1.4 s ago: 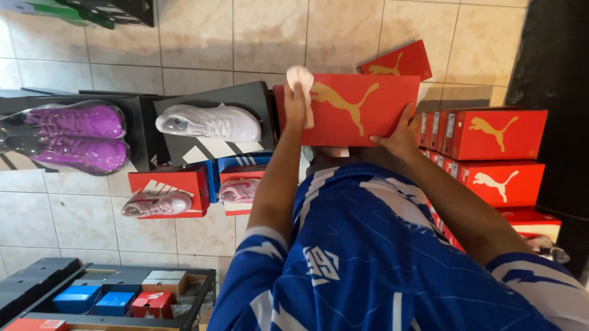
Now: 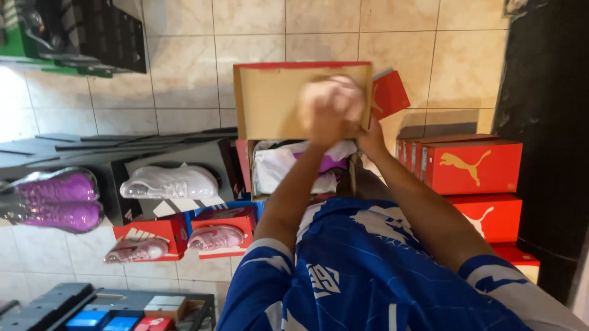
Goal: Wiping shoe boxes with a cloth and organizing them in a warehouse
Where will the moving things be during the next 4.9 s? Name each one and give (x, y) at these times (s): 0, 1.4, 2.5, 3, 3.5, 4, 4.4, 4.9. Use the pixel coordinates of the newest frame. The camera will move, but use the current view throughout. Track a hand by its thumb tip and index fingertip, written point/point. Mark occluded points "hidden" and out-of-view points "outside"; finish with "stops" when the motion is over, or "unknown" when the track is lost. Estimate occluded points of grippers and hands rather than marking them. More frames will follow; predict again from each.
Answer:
pale pink cloth: (331, 99) (264, 136) (261, 206) (380, 209) (420, 212) (414, 208) (413, 206) (298, 186)
red Puma shoe box with gold logo: (302, 138) (294, 144) (317, 160) (443, 175) (475, 176) (472, 178) (482, 178) (503, 165)
left hand: (344, 117)/(343, 106) (253, 145)/(256, 136) (275, 180)/(270, 173) (405, 186)/(391, 176) (435, 191)/(423, 186) (436, 193)/(424, 187) (431, 190)/(420, 184) (291, 168)/(282, 163)
right hand: (354, 128)/(359, 112) (344, 128)/(354, 110) (359, 172)/(370, 155) (503, 173)/(502, 173) (533, 172)/(532, 171) (520, 174)/(528, 168) (528, 174)/(547, 162) (384, 155)/(391, 140)

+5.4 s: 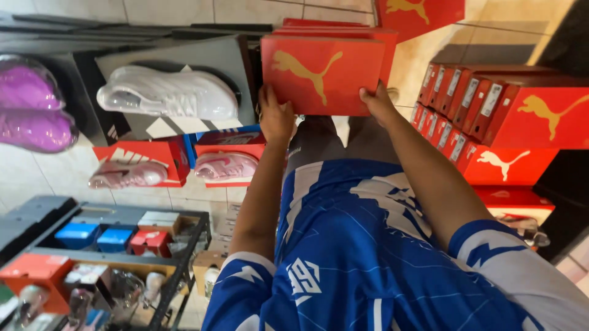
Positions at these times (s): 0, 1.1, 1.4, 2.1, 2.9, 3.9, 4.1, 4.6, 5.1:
pale pink cloth: hidden (417, 69) (439, 43) (479, 25) (441, 110) (390, 63) (334, 41) (379, 34) (388, 42)
red Puma shoe box with gold logo: (419, 13) (419, 13) (422, 1) (444, 5) (374, 84) (339, 95) (343, 85) stops
red Puma shoe box with gold logo: (322, 75) (267, 45) stops
left hand: (291, 104)/(268, 84) (426, 42)/(418, 38) (394, 32)/(375, 27) (414, 15)/(399, 19) (316, 109)/(301, 98) (295, 99)/(264, 84) (306, 95)/(261, 82) (306, 86)/(262, 78) (303, 86)/(260, 76)
right hand: (356, 89)/(367, 76) (425, 59)/(427, 57) (447, 31)/(452, 21) outside (435, 92)/(443, 59) (396, 56)/(400, 25) (304, 51)/(325, 12) (365, 37)/(379, 24) (375, 53)/(357, 16)

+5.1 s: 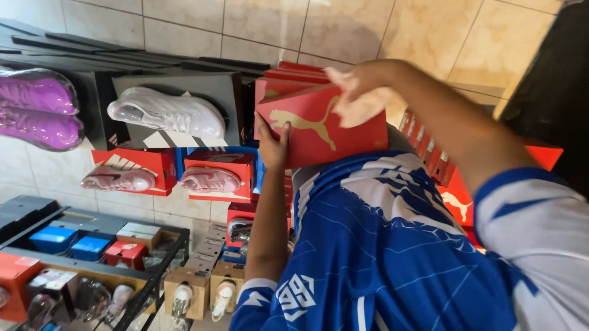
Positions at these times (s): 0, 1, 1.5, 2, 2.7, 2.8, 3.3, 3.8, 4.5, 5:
pale pink cloth: (357, 99) (288, 115) (312, 113) (365, 117) (337, 135) (301, 148) (302, 190) (265, 114) (260, 154) (332, 37)
red Puma shoe box with gold logo: (322, 124) (324, 118) (320, 121) (323, 119) (320, 116) (322, 113) (316, 129) (325, 124) (318, 128) (307, 95)
left hand: (289, 125)/(257, 113) (270, 126)/(258, 113) (267, 123)/(252, 111) (269, 121)/(253, 109) (270, 119)/(254, 106) (270, 118)/(254, 104) (304, 205)/(305, 185) (253, 103)/(256, 93) (237, 149)/(237, 132) (343, 54)/(336, 31)
right hand: (346, 107)/(335, 78) (279, 148)/(275, 119) (310, 138)/(305, 119) (371, 102)/(386, 77) (351, 143)/(351, 135) (315, 152)/(314, 145) (306, 166)/(299, 176) (353, 140)/(389, 97) (422, 91)/(406, 75) (361, 64)/(371, 37)

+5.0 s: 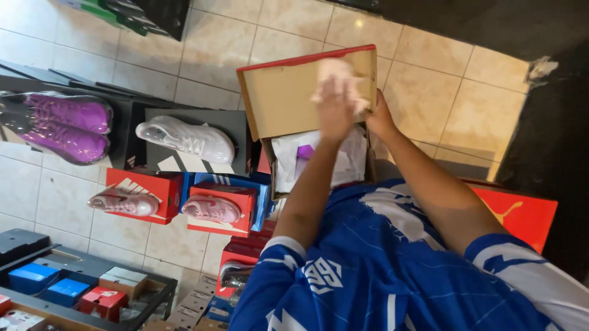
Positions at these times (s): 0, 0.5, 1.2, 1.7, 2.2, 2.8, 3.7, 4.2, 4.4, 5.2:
pale pink cloth: (338, 85) (324, 78) (223, 177) (287, 198) (348, 223) (442, 246) (458, 251) (459, 250) (459, 249) (456, 242)
red Puma shoe box with gold logo: (315, 133) (316, 130) (325, 141) (324, 155) (415, 187) (512, 222) (516, 222) (519, 222) (519, 222) (523, 223)
left hand: (346, 99)/(341, 80) (332, 87)/(329, 73) (243, 168)/(244, 161) (286, 175)/(283, 173) (360, 199)/(355, 194) (456, 227)/(448, 219) (463, 227)/(450, 210) (466, 225)/(456, 213) (465, 225)/(455, 213) (461, 219)/(454, 215)
right hand: (361, 110)/(369, 90) (363, 109)/(369, 91) (395, 122)/(381, 107) (360, 156)/(371, 141) (466, 197)/(471, 194) (556, 237)/(564, 235) (550, 243)/(569, 241) (550, 244)/(571, 246) (551, 243)/(571, 242) (537, 236)/(568, 242)

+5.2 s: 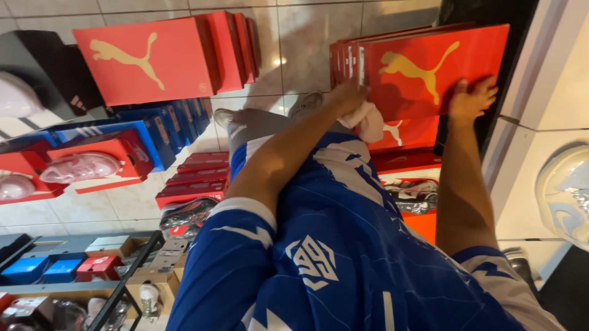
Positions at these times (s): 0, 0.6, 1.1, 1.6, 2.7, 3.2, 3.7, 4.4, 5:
pale pink cloth: (365, 120) (227, 114) (145, 113) (117, 23) (172, 19) (210, 32) (230, 47) (157, 107) (133, 117)
red Puma shoe box with gold logo: (433, 72) (392, 88) stops
red Puma shoe box with gold logo: (140, 61) (140, 61) (140, 61) (169, 60) (160, 63) (162, 65) (177, 56) (176, 59) (182, 55)
left hand: (364, 91)/(360, 89) (200, 97)/(220, 91) (143, 115)/(145, 101) (135, 76)/(106, 70) (120, 74)/(106, 68) (133, 75)/(107, 71) (143, 71)/(119, 67) (141, 73)/(116, 69) (131, 117)/(133, 109)
right hand: (459, 82)/(491, 77) (229, 120)/(226, 87) (141, 122)/(155, 91) (111, 32)/(107, 35) (171, 27)/(160, 13) (200, 61)/(194, 40) (224, 46)/(228, 19) (166, 99)/(166, 103) (199, 106)/(200, 98)

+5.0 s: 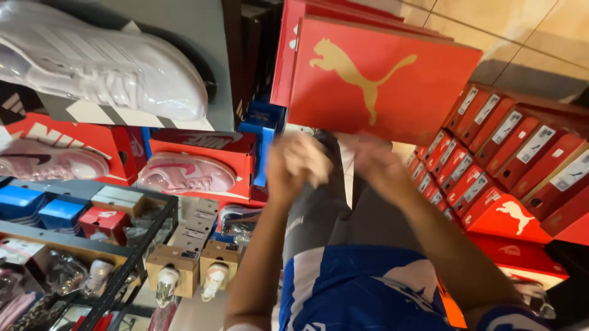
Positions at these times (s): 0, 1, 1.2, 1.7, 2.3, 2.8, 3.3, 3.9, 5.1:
pale pink cloth: (306, 156) (278, 144) (314, 63) outside outside (279, 197) (295, 144) (442, 177) outside
red Puma shoe box with gold logo: (377, 81) (384, 89) (391, 72) (377, 45) (363, 52) (367, 105) (363, 96) (474, 159) outside
left hand: (307, 158)/(304, 142) (275, 130)/(280, 120) (332, 67)/(305, 48) outside outside (239, 175)/(274, 190) (305, 111)/(291, 102) (464, 147)/(458, 112) outside
right hand: (372, 154)/(373, 141) (518, 103)/(511, 77) (485, 88)/(504, 30) (454, 61)/(482, 23) (435, 71)/(464, 36) (483, 103)/(464, 95) (409, 128)/(429, 95) (441, 209)/(449, 195) (538, 225)/(576, 197)

